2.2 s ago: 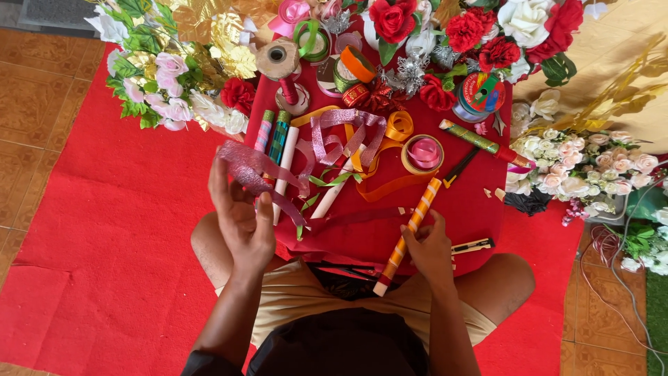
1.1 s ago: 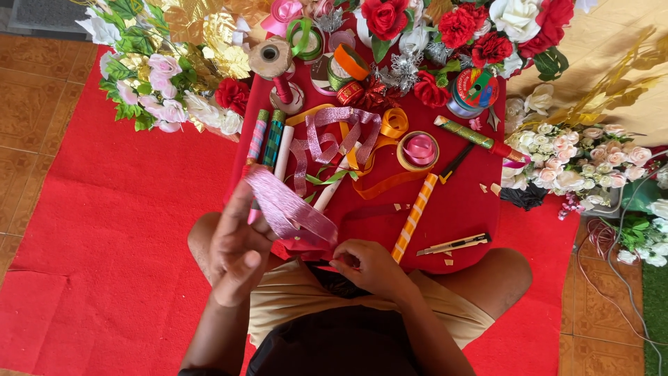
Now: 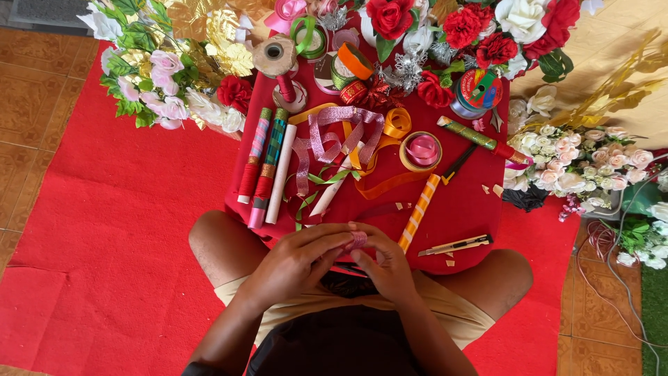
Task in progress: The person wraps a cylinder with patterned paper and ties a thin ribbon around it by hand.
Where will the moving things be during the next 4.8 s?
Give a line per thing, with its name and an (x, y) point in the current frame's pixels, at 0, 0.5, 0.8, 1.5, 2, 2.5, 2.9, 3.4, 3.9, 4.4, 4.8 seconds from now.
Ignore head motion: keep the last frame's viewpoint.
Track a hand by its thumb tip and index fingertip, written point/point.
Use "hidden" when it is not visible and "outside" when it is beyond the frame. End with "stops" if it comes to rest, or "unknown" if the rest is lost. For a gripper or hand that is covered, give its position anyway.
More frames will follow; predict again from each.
pink glitter ribbon: (357, 240) (366, 244) (374, 230) (369, 216) (376, 175) (429, 97) (429, 128) stops
pink glitter ribbon: (318, 146) (318, 146) (318, 146) (318, 146) (318, 146) (318, 146) (318, 146) (319, 150) (339, 175) (394, 236) (401, 213)
left hand: (339, 247)/(357, 235) (319, 225)/(328, 223) (312, 217)/(318, 220) (289, 199)/(292, 203) (289, 154)/(289, 161) (328, 101)/(330, 96) (303, 165)/(293, 146) (313, 160)/(297, 141) (332, 255)/(337, 244) (362, 296)/(373, 291) (303, 231)/(319, 208)
right hand: (349, 253)/(345, 245) (403, 248)/(402, 253) (433, 239)/(427, 238) (452, 229)/(448, 223) (462, 185)/(463, 182) (501, 134)/(520, 124) (462, 198)/(475, 181) (467, 215)/(469, 209) (421, 244)/(413, 234) (418, 213)/(405, 214) (496, 198)/(483, 189)

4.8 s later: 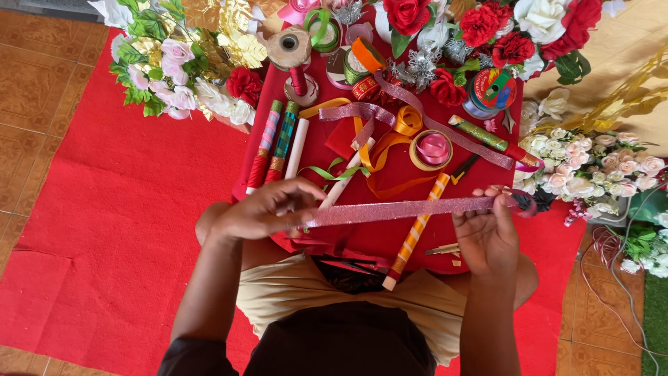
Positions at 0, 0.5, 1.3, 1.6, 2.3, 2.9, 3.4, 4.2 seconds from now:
pink glitter ribbon: (412, 209) (415, 192) (457, 202) (468, 210) (464, 170) (439, 108) (417, 117) (417, 117)
left hand: (310, 224)/(327, 201) (292, 176)/(299, 165) (306, 180)/(307, 186) (314, 193)/(316, 195) (301, 118)/(297, 125) (332, 53)/(337, 53) (352, 111)/(356, 101) (369, 115)/(367, 113)
right hand: (505, 199)/(492, 189) (546, 203)/(538, 199) (624, 224)/(610, 220) (638, 229)/(624, 222) (600, 211)/(597, 204) (551, 164)/(552, 162) (520, 193)/(517, 178) (474, 201)/(470, 190)

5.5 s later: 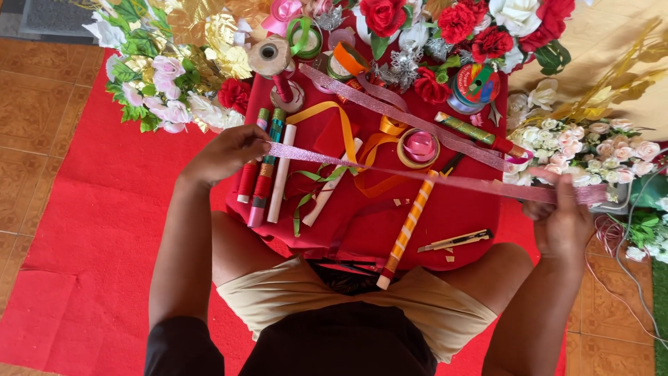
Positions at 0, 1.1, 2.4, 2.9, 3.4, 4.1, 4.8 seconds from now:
pink glitter ribbon: (433, 179) (425, 125) (412, 123) stops
dark red ribbon: (352, 214) (352, 214) (352, 214) (352, 214) (352, 214) (388, 255) (381, 242)
left hand: (269, 146)/(270, 151) (319, 72)/(327, 68) (342, 234)/(348, 225) (355, 249)/(360, 242) (359, 241)/(359, 222) (378, 271)/(383, 260) (350, 247)/(354, 242)
right hand: (568, 175)/(534, 169) (570, 167)/(550, 157) (398, 231)/(416, 221) (397, 224)/(431, 208) (400, 234)/(427, 212) (400, 247)/(396, 233) (427, 240)/(426, 232)

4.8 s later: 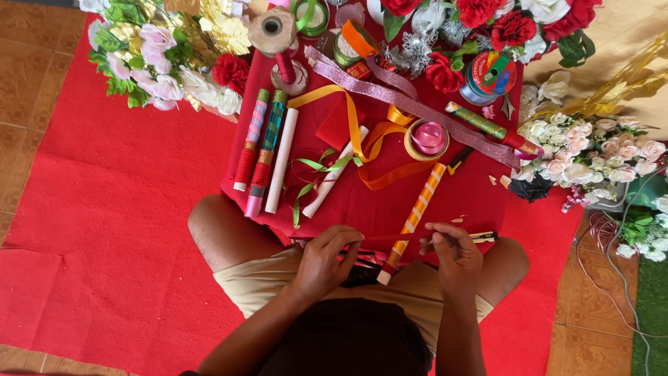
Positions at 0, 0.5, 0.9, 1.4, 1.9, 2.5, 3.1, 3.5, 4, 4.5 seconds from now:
dark red ribbon: (391, 237) (393, 237) (400, 234) (415, 236) (441, 257) (504, 259) (459, 254) (404, 216) (406, 213) (402, 210)
orange and white striped tube: (411, 223) (411, 223) (411, 223) (411, 223) (411, 223) (413, 225) (391, 250) (369, 262) (365, 249) (369, 237)
left hand: (359, 241)/(363, 237) (351, 235)/(354, 237) (356, 225)/(361, 231) (370, 233)/(370, 239) (398, 232)/(407, 218) (439, 206)/(437, 169) (403, 226)/(409, 197) (387, 246)/(392, 205) (383, 245)/(382, 206) (378, 245)/(382, 215)
right hand: (437, 236)/(437, 228) (438, 241)/(444, 234) (443, 244)/(448, 235) (450, 238)/(474, 214) (491, 245)/(522, 222) (518, 256)/(527, 256) (462, 249)/(465, 243) (416, 228)/(406, 222) (408, 217)/(411, 213) (404, 216)/(408, 200)

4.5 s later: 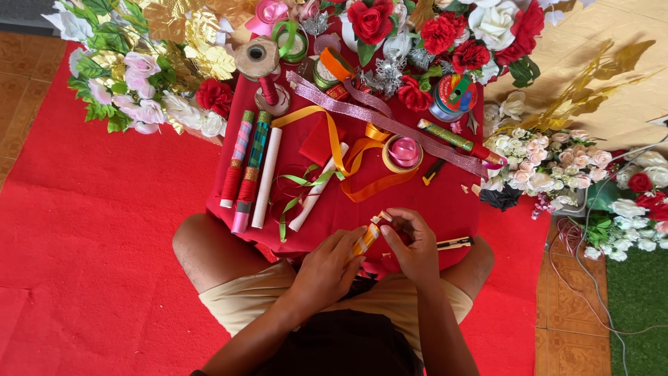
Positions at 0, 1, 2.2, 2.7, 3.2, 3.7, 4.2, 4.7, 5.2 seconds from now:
dark red ribbon: (382, 223) (383, 269) (393, 274) (389, 270) (388, 272) (387, 269) (386, 270) (381, 269) (377, 263)
orange and white striped tube: (353, 252) (352, 263) (323, 270) (317, 272) (317, 273) (333, 284) (330, 290) (347, 267) (353, 265)
left hand: (361, 257)/(364, 228) (366, 272)/(371, 235) (362, 253)/(366, 240) (357, 244)/(364, 244) (358, 244)/(364, 246) (375, 261)/(378, 246) (370, 256)/(376, 247) (370, 256)/(373, 245) (369, 252)/(369, 254)
right hand: (384, 228)/(387, 214) (390, 254)/(395, 252) (390, 254)/(394, 254) (383, 248)/(392, 239) (383, 247)/(384, 242) (383, 252)/(385, 249) (379, 250)/(380, 244) (376, 248)/(378, 243) (373, 255)/(378, 253)

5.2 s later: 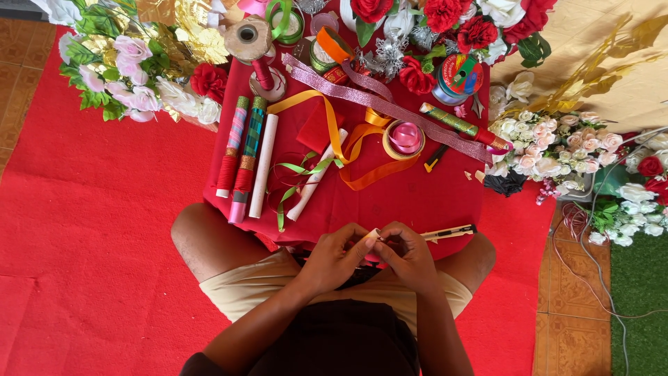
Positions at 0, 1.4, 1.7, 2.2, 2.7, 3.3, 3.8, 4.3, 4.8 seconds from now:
dark red ribbon: (380, 252) (374, 255) (380, 251) (377, 247) (378, 245) (379, 242) (380, 233) stops
orange and white striped tube: (355, 253) (357, 257) (334, 272) (329, 275) (332, 278) (334, 282) stops
left hand: (371, 241)/(371, 243) (368, 237)/(367, 248) (371, 246)/(371, 245) (371, 251)/(372, 229) (366, 243)/(369, 228) (371, 254)/(370, 235) (366, 244)/(372, 235) (368, 248)/(373, 236) (368, 256)/(371, 238)
right hand: (376, 243)/(381, 241) (372, 249)/(377, 246) (376, 246)/(381, 243) (382, 244)/(384, 223) (386, 239)/(388, 225) (384, 235)/(387, 223) (386, 234)/(390, 226) stops

